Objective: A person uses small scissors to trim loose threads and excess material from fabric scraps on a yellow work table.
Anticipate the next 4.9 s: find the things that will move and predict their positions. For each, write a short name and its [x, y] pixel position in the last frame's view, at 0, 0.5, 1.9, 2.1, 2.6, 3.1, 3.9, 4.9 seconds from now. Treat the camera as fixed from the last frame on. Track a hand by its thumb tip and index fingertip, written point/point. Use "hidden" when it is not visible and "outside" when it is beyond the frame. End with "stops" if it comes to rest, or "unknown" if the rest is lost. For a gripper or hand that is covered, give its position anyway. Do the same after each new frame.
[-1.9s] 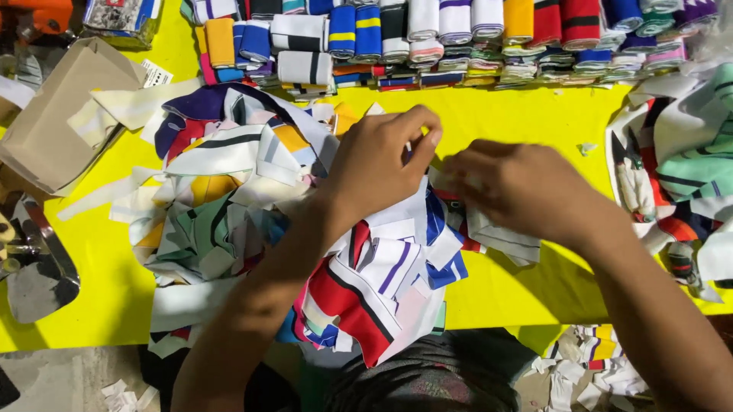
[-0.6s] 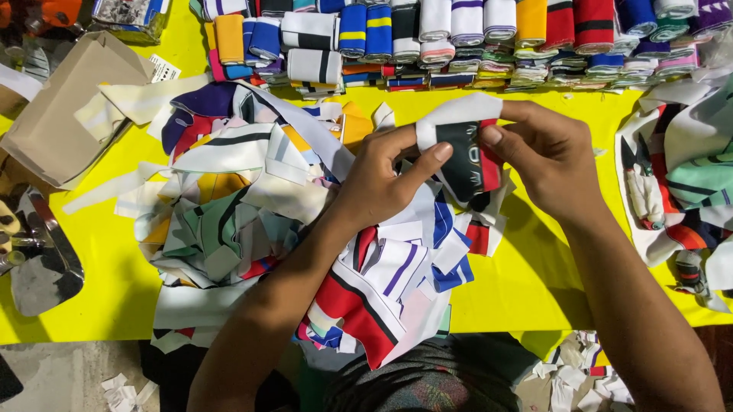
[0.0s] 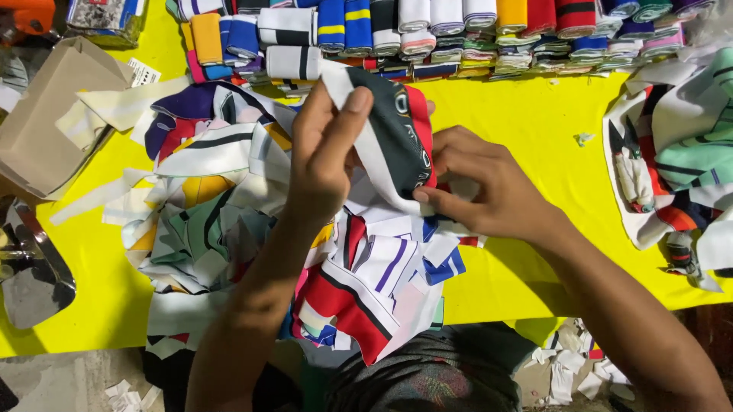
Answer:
black, red and white printed fabric strip: [392, 140] [436, 182] [427, 178] [425, 176] [429, 175] [430, 168] [432, 165] [438, 174]
small black thread snips with white wrapped handle: [629, 168] [629, 168] [479, 145] [483, 146] [488, 144] [485, 144] [478, 140] [477, 149]
left hand: [364, 104]/[366, 114] [428, 144]/[414, 158] [419, 121]/[429, 109] [409, 121]/[419, 101] [413, 135]/[430, 113] [418, 136]/[434, 123] [430, 142]/[437, 130] [442, 166]/[451, 140]
right hand: [416, 197]/[431, 186] [470, 211]/[469, 193] [461, 146]/[442, 151] [462, 142]/[440, 144] [468, 152]/[449, 155] [461, 158]/[445, 156] [470, 158]/[452, 152] [467, 158]/[441, 153]

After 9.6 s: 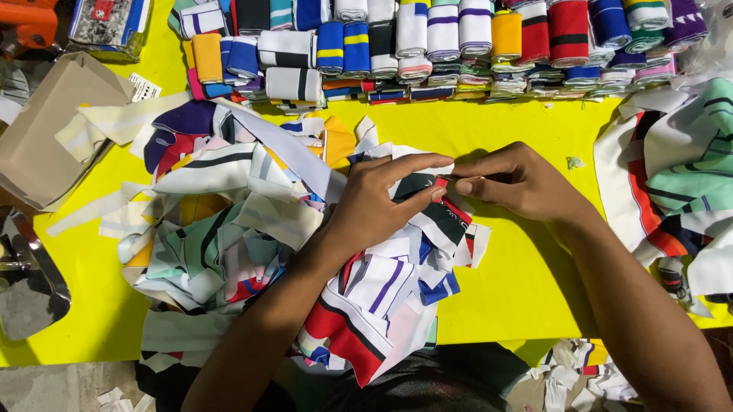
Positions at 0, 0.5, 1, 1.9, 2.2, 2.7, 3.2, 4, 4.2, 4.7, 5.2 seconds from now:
right hand: [459, 183]/[433, 170] [456, 185]/[431, 173] [457, 184]/[432, 170] [453, 185]/[428, 173] [453, 184]/[428, 172] [457, 183]/[431, 169] [453, 185]/[429, 181] [452, 188]/[428, 182] [454, 186]/[429, 186] [451, 185]/[428, 186] [451, 188]/[432, 193]

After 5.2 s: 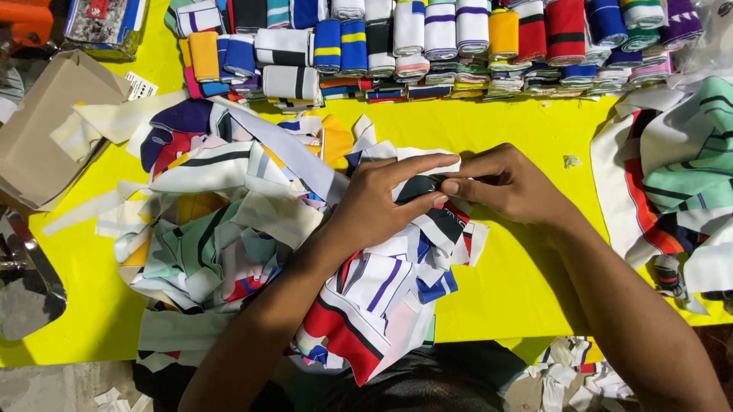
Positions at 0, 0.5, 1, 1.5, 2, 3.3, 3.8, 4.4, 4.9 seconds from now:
right hand: [449, 186]/[430, 191] [449, 185]/[433, 195] [447, 185]/[438, 202] [444, 185]/[437, 204] [441, 186]/[438, 205] [440, 185]/[426, 192] [441, 188]/[425, 191] [439, 188]/[422, 189] [441, 187]/[421, 185]

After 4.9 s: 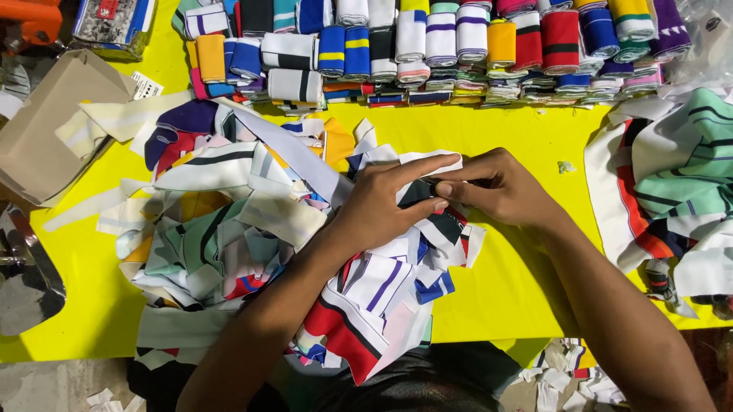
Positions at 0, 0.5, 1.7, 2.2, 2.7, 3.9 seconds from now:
small black thread snips with white wrapped handle: [454, 181] [457, 181] [454, 184] [455, 184] [454, 184] [499, 153]
left hand: [433, 201]/[450, 155] [407, 193]/[449, 146] [416, 196]/[456, 148] [414, 196]/[455, 146] [414, 198]/[455, 144] [430, 191]/[438, 172]
right hand: [439, 189]/[420, 187] [443, 185]/[419, 174] [440, 190]/[417, 180] [440, 190]/[418, 179] [439, 189]/[416, 182] [471, 159]/[479, 151]

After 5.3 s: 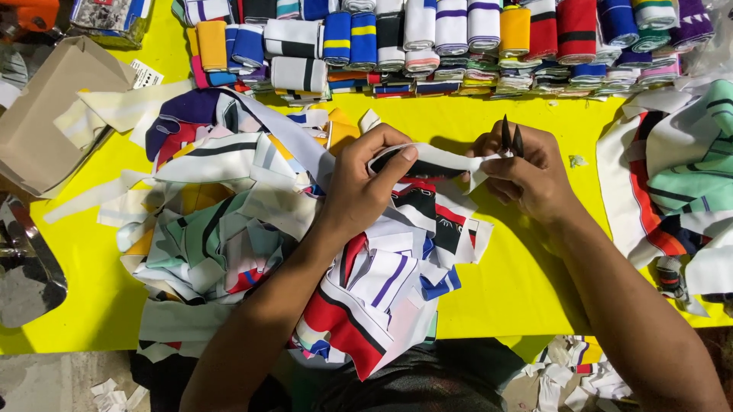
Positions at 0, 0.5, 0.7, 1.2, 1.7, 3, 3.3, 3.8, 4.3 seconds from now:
small black thread snips with white wrapped handle: [512, 149] [511, 149] [509, 151] [505, 152] [502, 155] [486, 172] [474, 175] stops
left hand: [412, 152]/[413, 155] [412, 170]/[447, 187] [439, 180]/[445, 169] [443, 185]/[461, 173] [441, 182]/[458, 174] [440, 174]/[446, 154] stops
right hand: [483, 163]/[485, 161] [487, 171]/[486, 170] [484, 171]/[480, 170] [481, 173]/[477, 173] [480, 173]/[477, 175] [483, 185]/[474, 171] [475, 183]/[466, 177] [473, 180]/[463, 179] [471, 179]/[462, 179]

